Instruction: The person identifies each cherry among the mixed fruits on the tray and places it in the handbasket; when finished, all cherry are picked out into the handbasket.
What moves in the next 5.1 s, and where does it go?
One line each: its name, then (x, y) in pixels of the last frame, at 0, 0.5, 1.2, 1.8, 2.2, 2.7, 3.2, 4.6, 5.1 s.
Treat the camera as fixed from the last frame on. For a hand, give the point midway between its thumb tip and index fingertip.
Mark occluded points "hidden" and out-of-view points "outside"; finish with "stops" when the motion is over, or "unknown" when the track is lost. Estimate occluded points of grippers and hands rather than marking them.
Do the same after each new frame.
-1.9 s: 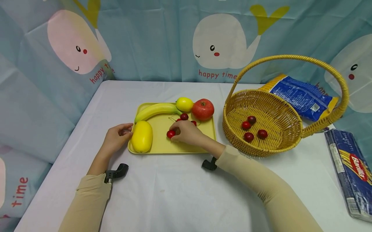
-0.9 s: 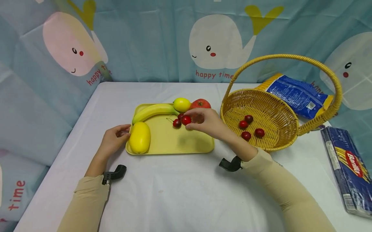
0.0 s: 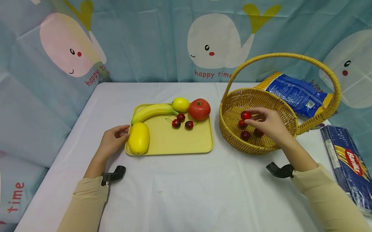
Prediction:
bright red cherry: (246, 115) (256, 117) (254, 121) (252, 128) stops
right hand: (243, 117) (253, 118) (251, 121) (251, 120) (249, 115) (223, 112) (192, 117) (182, 128) (182, 130)

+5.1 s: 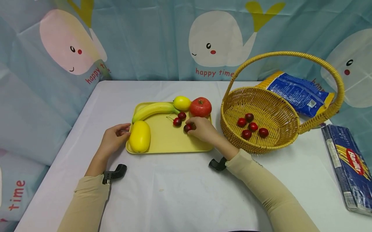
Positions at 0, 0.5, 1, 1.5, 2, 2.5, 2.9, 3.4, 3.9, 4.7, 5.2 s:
dark red cherry: (188, 128) (187, 129) (186, 125) (201, 115) (239, 110) (260, 113) (262, 119) (261, 128) (258, 133) stops
right hand: (183, 128) (182, 130) (182, 126) (197, 116) (236, 110) (258, 113) (261, 119) (257, 129) (256, 129) (250, 116) (219, 109)

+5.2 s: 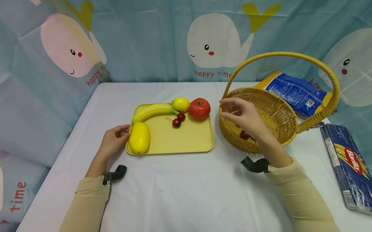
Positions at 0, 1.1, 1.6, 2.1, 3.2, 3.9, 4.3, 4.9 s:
red cherry with green stem: (177, 123) (177, 123) (175, 124) (175, 124) (178, 120) (206, 108) (231, 107) (249, 113)
right hand: (217, 109) (172, 118) (171, 119) (167, 123) (172, 120) (200, 108) (227, 106) (244, 112)

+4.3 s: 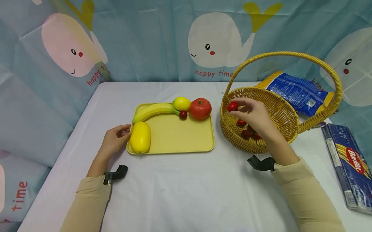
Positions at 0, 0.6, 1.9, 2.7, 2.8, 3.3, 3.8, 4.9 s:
red cherry with green stem: (232, 107) (250, 113) (247, 121) (238, 130) stops
right hand: (228, 106) (246, 112) (243, 121) (241, 112) (238, 110) (209, 104) (185, 111) (174, 117)

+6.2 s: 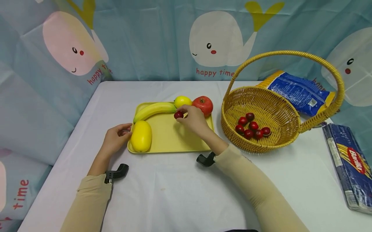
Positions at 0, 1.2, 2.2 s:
dark red cherry: (178, 115) (257, 107) (265, 115)
right hand: (173, 115) (253, 104) (263, 114)

